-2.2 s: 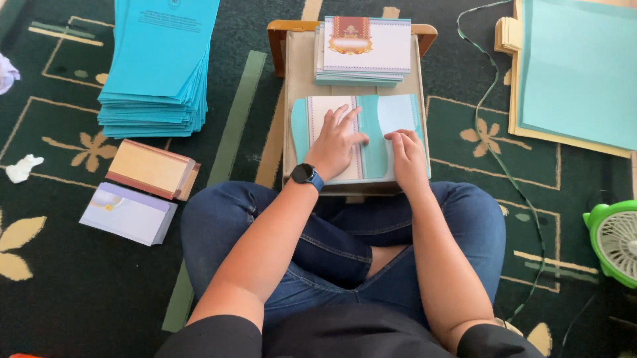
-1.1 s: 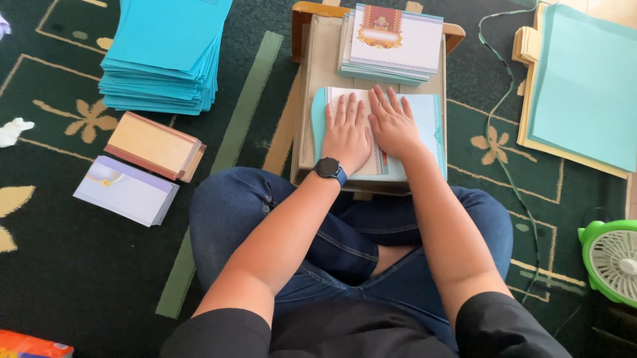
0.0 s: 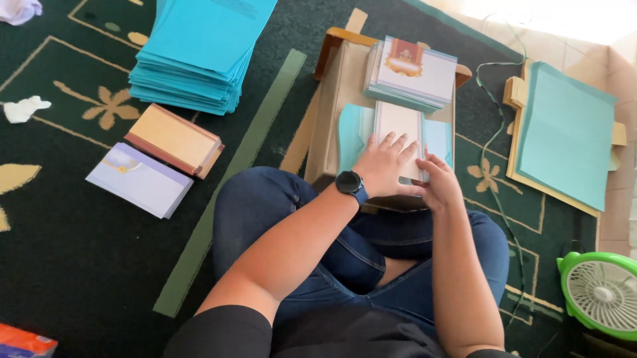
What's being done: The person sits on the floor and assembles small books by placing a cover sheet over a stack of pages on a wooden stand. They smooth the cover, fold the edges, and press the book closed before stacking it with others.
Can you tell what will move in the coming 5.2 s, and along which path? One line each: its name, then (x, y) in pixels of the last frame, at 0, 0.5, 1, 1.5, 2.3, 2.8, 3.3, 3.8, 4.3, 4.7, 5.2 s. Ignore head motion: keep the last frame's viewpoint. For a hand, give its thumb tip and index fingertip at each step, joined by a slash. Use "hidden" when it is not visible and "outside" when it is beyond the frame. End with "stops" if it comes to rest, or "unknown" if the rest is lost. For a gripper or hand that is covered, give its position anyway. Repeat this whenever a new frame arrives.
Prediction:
white and teal invitation card with red emblem: (398, 142) (436, 128) (431, 58) (407, 66) hidden hidden hidden hidden hidden hidden hidden
stack of folded invitation cards: (412, 76) (412, 76) (412, 76) (406, 75) (430, 131) (434, 127) (432, 130) (423, 133) (412, 76) stops
left hand: (424, 192)/(417, 144) (416, 131)/(416, 125) (400, 49)/(393, 43) (382, 63)/(371, 63) (413, 139)/(395, 99) (409, 118)/(393, 101) (413, 137)/(398, 114) (399, 133)/(390, 117) (384, 67)/(372, 66) (378, 73)/(367, 70) (414, 168)/(420, 153)
right hand: (417, 160)/(419, 158) (442, 151)/(452, 144) (460, 80)/(465, 74) (447, 80)/(436, 83) (442, 148)/(462, 127) (468, 137)/(471, 121) (446, 144)/(463, 128) (436, 153)/(451, 133) (433, 80)/(433, 82) (425, 83)/(436, 89) (446, 175)/(467, 167)

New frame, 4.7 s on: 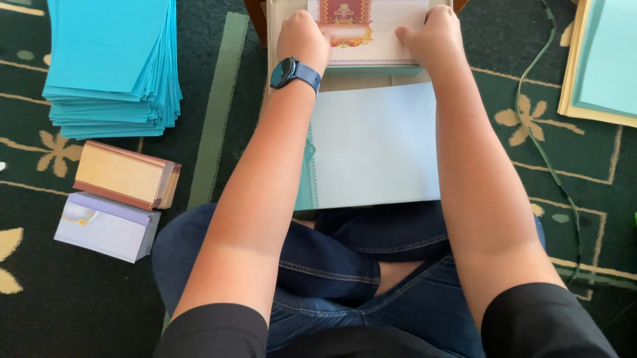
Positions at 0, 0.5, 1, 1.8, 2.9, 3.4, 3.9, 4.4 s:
white and teal invitation card with red emblem: (370, 147) (370, 147) (378, 144) (341, 146) (346, 142) (341, 150) (382, 147) (352, 149)
left hand: (330, 31)/(314, 31) (383, 181)/(389, 158) (379, 166)/(377, 161) (355, 154)/(347, 118) (342, 151)/(330, 117) (323, 154)/(311, 113) (357, 157)/(344, 154) (340, 147)/(323, 103)
right hand: (400, 28)/(421, 30) (437, 173)/(471, 152) (438, 190)/(424, 164) (377, 193)/(371, 178) (358, 155)/(365, 118) (374, 163)/(399, 136) (413, 163)/(430, 152) (387, 167)/(394, 144)

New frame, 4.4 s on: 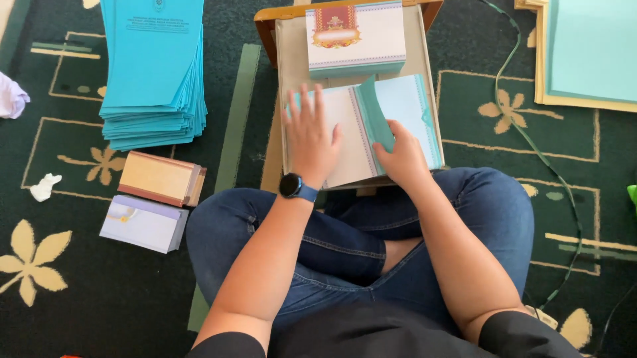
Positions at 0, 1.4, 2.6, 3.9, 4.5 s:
left hand: (335, 123)/(318, 85) (349, 131)/(349, 106) (357, 134)/(367, 139) (349, 132)/(337, 105) (355, 171)/(354, 129)
right hand: (378, 143)/(383, 124) (376, 124)/(359, 100) (402, 135)/(391, 128) (356, 125)/(354, 97) (350, 118)/(348, 91)

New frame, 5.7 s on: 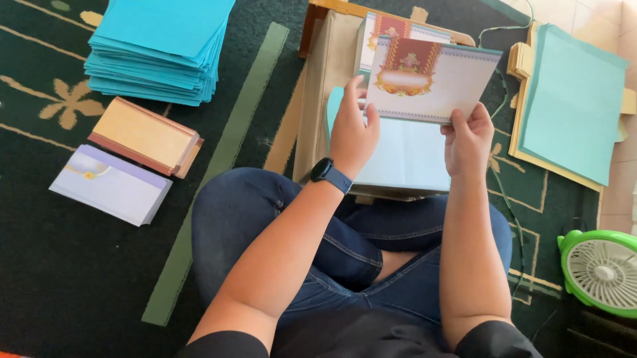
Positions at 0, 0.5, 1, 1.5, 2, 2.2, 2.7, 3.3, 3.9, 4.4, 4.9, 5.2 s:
white and teal invitation card with red emblem: (431, 83) (409, 44) stops
white and teal invitation card: (398, 149) (398, 149) (398, 149) (398, 149) (398, 149) (398, 149) (398, 149) (412, 119) (400, 121) (397, 123) (396, 123) (394, 127)
left hand: (368, 108)/(359, 77) (405, 153)/(404, 127) (411, 155)/(405, 125) (412, 151)/(409, 126) (407, 153)/(408, 128) (406, 151)/(409, 125) (407, 147)/(411, 125) (408, 129)/(399, 131) (402, 100)/(402, 109) (404, 109)/(398, 116) (397, 106)/(400, 120) (388, 121)/(372, 70)
right hand: (455, 107)/(458, 104) (441, 63)/(444, 60) (442, 137)/(467, 128) (433, 148)/(452, 133) (443, 155)/(455, 142) (448, 149)/(452, 141) (438, 153)/(456, 146) (467, 148)/(433, 130) (424, 147)/(414, 132) (415, 156)/(405, 134) (416, 176)/(447, 142) (418, 181)/(418, 160)

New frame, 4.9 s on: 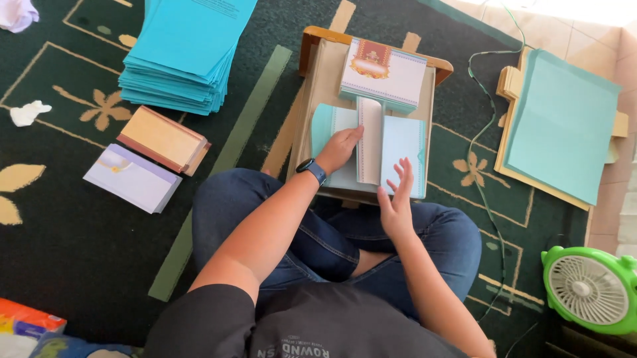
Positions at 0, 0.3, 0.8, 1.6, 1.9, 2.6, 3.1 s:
white and teal invitation card: (367, 141) (365, 145) (353, 149) (352, 147) stops
left hand: (367, 127)/(373, 139) (361, 139)/(348, 96) (364, 152)/(370, 131) (359, 146)/(359, 124) (357, 144)/(360, 122) (354, 144)/(360, 124) (353, 163)/(378, 158)
right hand: (381, 187)/(408, 160) (379, 191)/(379, 173) (375, 176)/(376, 162) (366, 151)/(370, 128) (366, 151)/(373, 129) (365, 158)/(369, 133) (439, 156)/(434, 141)

